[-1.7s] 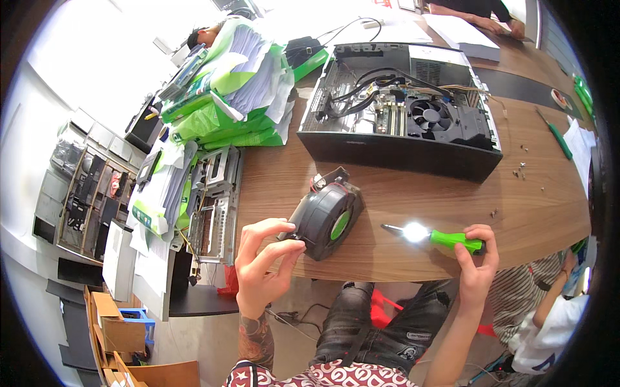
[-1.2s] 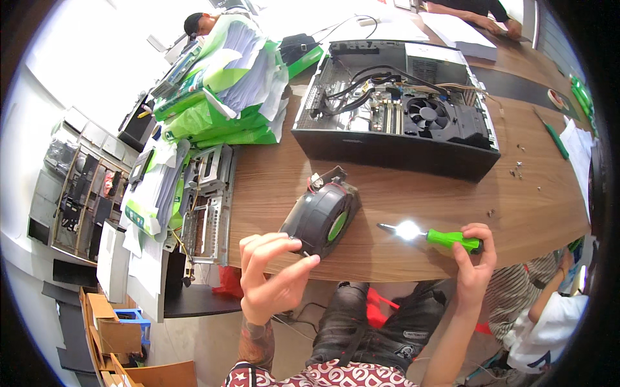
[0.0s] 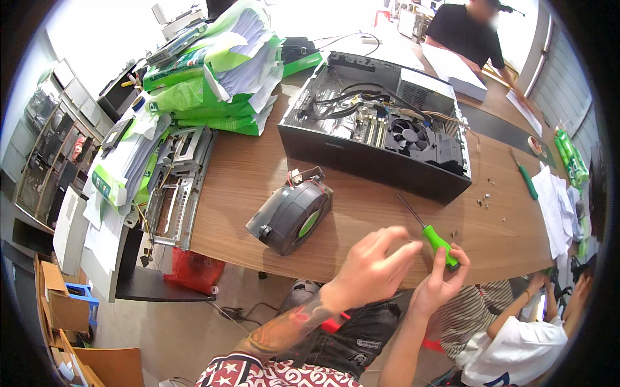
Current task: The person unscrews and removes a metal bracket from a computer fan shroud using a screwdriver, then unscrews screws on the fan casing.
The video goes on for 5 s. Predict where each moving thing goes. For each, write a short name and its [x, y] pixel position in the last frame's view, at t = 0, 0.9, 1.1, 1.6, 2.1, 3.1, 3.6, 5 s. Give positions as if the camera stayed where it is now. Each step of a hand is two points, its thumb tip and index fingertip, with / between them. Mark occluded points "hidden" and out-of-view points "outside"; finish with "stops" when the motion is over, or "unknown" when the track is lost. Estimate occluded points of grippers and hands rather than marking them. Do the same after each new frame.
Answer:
green-handled screwdriver: [433, 237] [399, 249] [388, 253] [352, 288] [339, 290] [343, 273] [343, 273] [333, 270]
black blower fan with green label: [294, 214] [282, 204] [281, 204] [281, 205] [281, 205] [281, 206] [281, 207] [276, 203]
left hand: [406, 262]/[418, 245] [274, 222]/[242, 197] [272, 223]/[240, 196] [272, 224]/[242, 198] [273, 226]/[241, 201] [274, 226]/[240, 200] [272, 226]/[240, 201] [269, 224]/[236, 199]
right hand: [441, 250]/[450, 252] [425, 248]/[427, 250] [395, 255]/[414, 250] [348, 300]/[366, 289] [336, 302]/[353, 288] [349, 281]/[378, 265] [350, 284]/[376, 267] [342, 287]/[362, 268]

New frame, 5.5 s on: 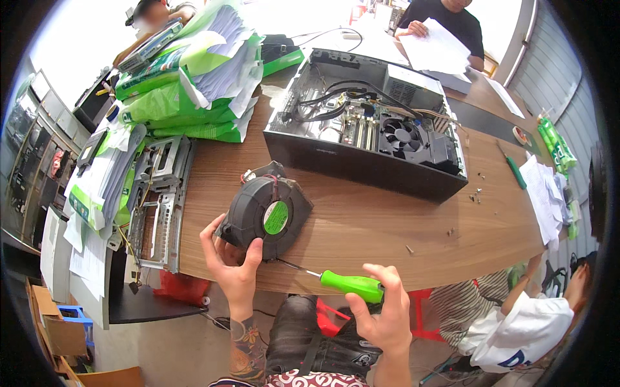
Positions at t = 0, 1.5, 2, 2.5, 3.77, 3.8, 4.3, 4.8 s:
right hand: [349, 293]/[366, 269] [360, 283]/[369, 271] [359, 287]/[370, 268] [364, 283]/[370, 270] [367, 284]/[370, 267] [367, 285]/[369, 267] [354, 297]/[364, 266] [364, 289]/[374, 270]

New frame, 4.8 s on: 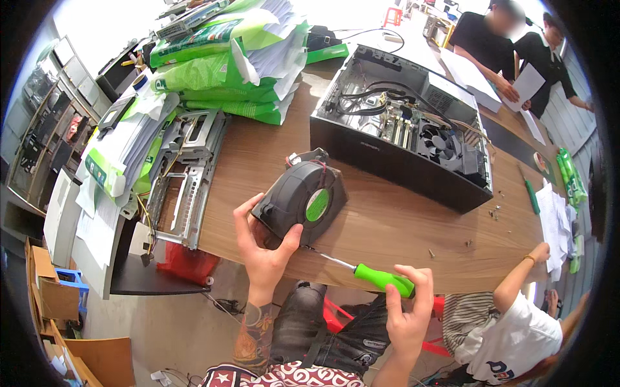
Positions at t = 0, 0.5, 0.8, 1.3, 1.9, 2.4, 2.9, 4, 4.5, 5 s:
right hand: [387, 287]/[400, 269] [381, 293]/[399, 273] [386, 286]/[397, 275] [380, 294]/[394, 280] [385, 280]/[386, 275] [373, 290]/[392, 275] [383, 288]/[397, 271] [381, 288]/[407, 264] [387, 287]/[398, 274] [387, 294]/[397, 279]

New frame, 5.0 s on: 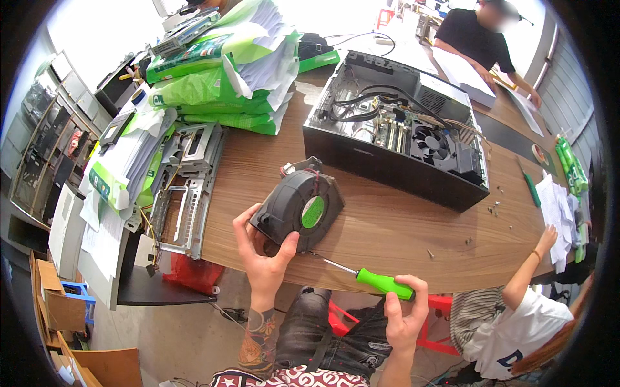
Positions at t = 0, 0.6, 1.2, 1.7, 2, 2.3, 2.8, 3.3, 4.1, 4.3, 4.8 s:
green-handled screwdriver: [369, 278] [367, 277] [365, 280] [363, 280] [367, 274] [368, 276] [365, 281] [374, 281] [404, 275] [439, 250] [433, 249]
small silver screw: [307, 253] [306, 252] [308, 253] [305, 253] [307, 252] [306, 252] [305, 253] [320, 252] [343, 242] [388, 214] [401, 221]
right hand: [387, 296]/[397, 281] [388, 295]/[396, 280] [385, 288]/[396, 271] [380, 296]/[405, 274] [389, 288]/[397, 276] [390, 283]/[397, 274] [376, 297]/[386, 285] [385, 297]/[394, 290] [420, 288]/[427, 286] [455, 262]/[460, 260] [443, 258]/[447, 253]

